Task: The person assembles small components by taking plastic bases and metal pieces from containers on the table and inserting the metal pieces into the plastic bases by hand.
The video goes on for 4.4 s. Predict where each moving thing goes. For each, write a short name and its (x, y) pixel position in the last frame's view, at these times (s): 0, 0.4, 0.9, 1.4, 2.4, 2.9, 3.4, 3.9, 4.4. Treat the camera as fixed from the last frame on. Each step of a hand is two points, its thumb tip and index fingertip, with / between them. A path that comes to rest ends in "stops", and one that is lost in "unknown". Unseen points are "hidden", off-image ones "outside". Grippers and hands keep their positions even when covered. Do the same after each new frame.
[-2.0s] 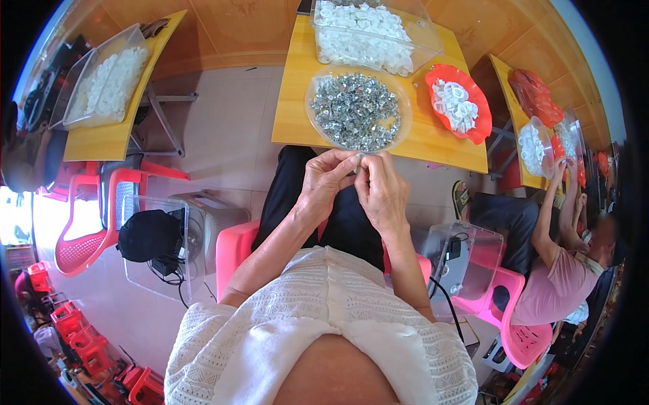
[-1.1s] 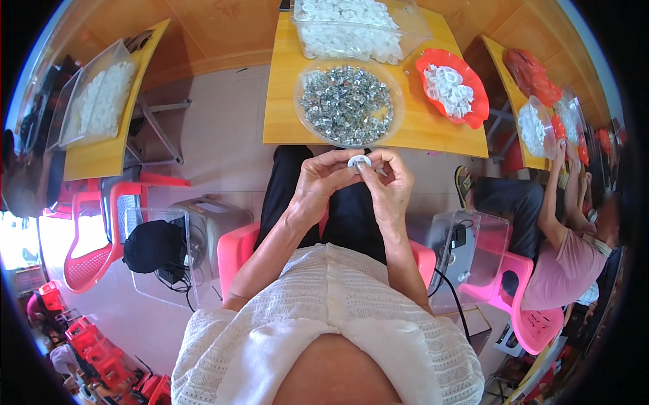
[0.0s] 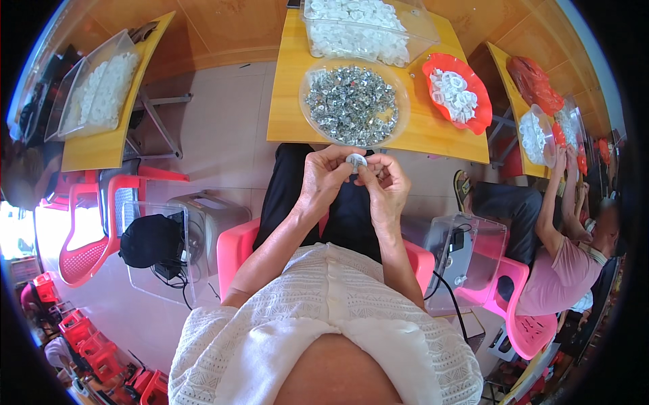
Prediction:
white round plastic base: hidden hidden hidden hidden hidden hidden hidden (372, 22) (346, 143)
left hand: (353, 164)/(362, 152) (354, 163)/(362, 154) (354, 164)/(358, 157) (349, 165)/(354, 156) (345, 161)/(348, 155) (329, 150)/(334, 146) (326, 139)/(332, 136) (327, 128)/(335, 125) (335, 138)/(337, 135)
right hand: (361, 165)/(366, 159) (362, 167)/(367, 159) (358, 168)/(364, 161) (359, 168)/(362, 163) (471, 116)/(479, 111) (396, 30)/(395, 24) (364, 30)/(365, 27) (381, 16)/(370, 16) (363, 129)/(354, 128)

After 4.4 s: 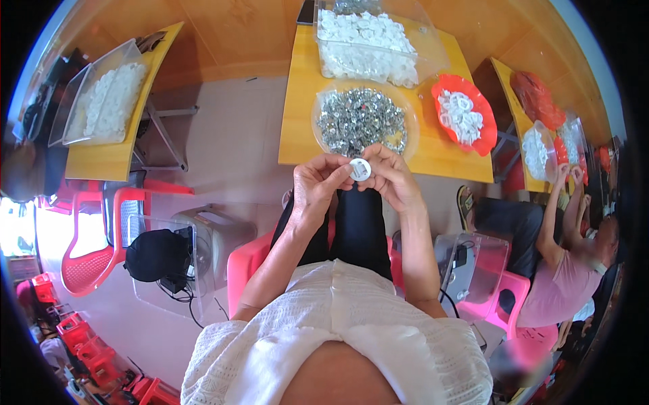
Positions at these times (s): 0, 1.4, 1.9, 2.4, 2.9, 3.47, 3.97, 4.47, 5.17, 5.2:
white round plastic base: (359, 170) (349, 194) (345, 192) (350, 195) (350, 190) (349, 175) (351, 178) (353, 185) stops
small silver metal piece: hidden hidden hidden hidden (382, 137) (348, 182) (349, 185) (358, 186) (357, 191) (357, 192)
left hand: (349, 165)/(351, 162) (339, 189)/(346, 182) (334, 188)/(342, 181) (341, 190)/(349, 185) (338, 184)/(348, 178) (337, 175)/(347, 167) (339, 178)/(348, 169) (342, 181)/(350, 172) stops
right hand: (376, 157)/(367, 155) (407, 154)/(408, 150) (382, 144)/(382, 140) (372, 136)/(377, 133) (388, 130)/(389, 131) (350, 185)/(358, 181) (349, 189)/(357, 185) (364, 186)/(364, 181) (362, 196)/(363, 191) (362, 196)/(364, 191)

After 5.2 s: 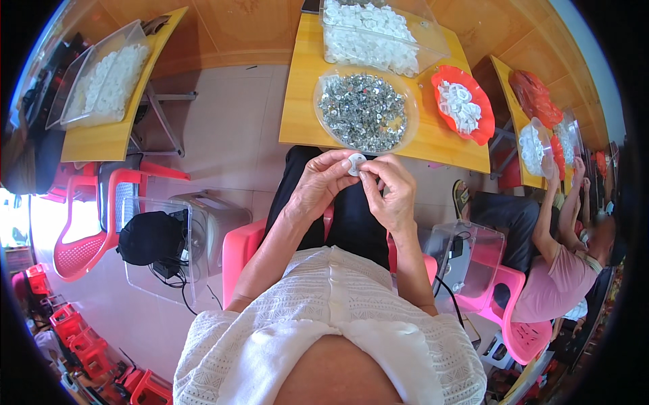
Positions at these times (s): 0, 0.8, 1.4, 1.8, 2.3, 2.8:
left hand: (345, 160)/(352, 152) (355, 164)/(362, 154) (355, 165)/(365, 159) (358, 169)/(366, 160) (353, 167)/(361, 155) (350, 167)/(359, 163)
right hand: (364, 173)/(366, 167) (366, 166)/(371, 164) (367, 173)/(377, 161) (364, 171)/(374, 160) (369, 169)/(372, 161) (486, 103)/(489, 101)

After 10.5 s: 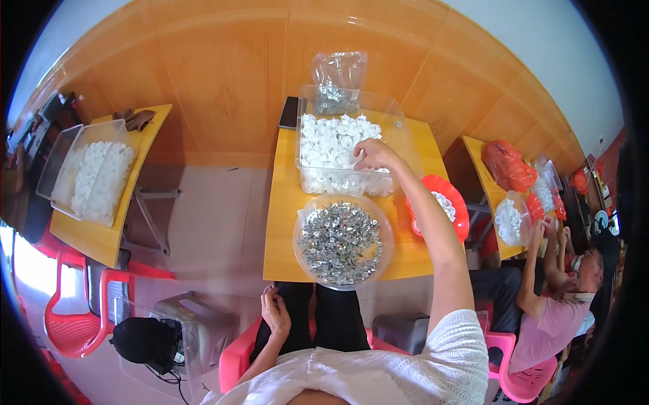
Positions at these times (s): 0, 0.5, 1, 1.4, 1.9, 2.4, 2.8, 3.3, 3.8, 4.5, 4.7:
white round plastic base: hidden (370, 146) (336, 263) (320, 299) (333, 322) (320, 316) (317, 316) (334, 317) (329, 318) stops
left hand: (276, 296)/(274, 289) (280, 292)/(276, 286) (290, 277)/(290, 262) (313, 302)/(319, 288) (323, 329)/(325, 311) (311, 318)/(315, 309) (309, 316)/(313, 309) (325, 315)/(328, 309) (322, 315)/(327, 310) (317, 313)/(324, 309) (318, 312)/(324, 308)
right hand: (359, 165)/(359, 157) (370, 148)/(364, 144) (339, 260)/(334, 253) (332, 295)/(330, 287) (332, 333)/(330, 314) (358, 277)/(359, 266) (342, 248)/(342, 241) (354, 242)/(354, 239) (352, 246)/(350, 242) stops

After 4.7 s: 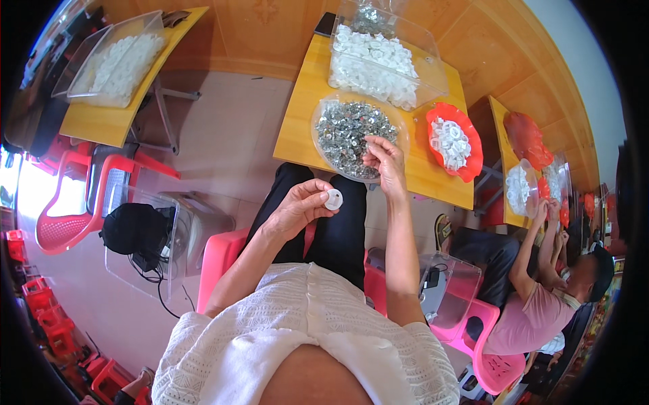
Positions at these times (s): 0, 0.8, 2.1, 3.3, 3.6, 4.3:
white round plastic base: (333, 199) (337, 157) hidden (354, 172) stops
small silver metal piece: (366, 143) (371, 141) (365, 160) (358, 178) stops
left hand: (325, 192)/(332, 191) (340, 139)/(347, 150) (357, 158)/(360, 163) (346, 162)/(362, 160) (348, 169)/(363, 164) (347, 168)/(362, 162)
right hand: (370, 144)/(367, 139) (380, 142)/(380, 135) (369, 164)/(373, 157) (363, 181)/(368, 179) stops

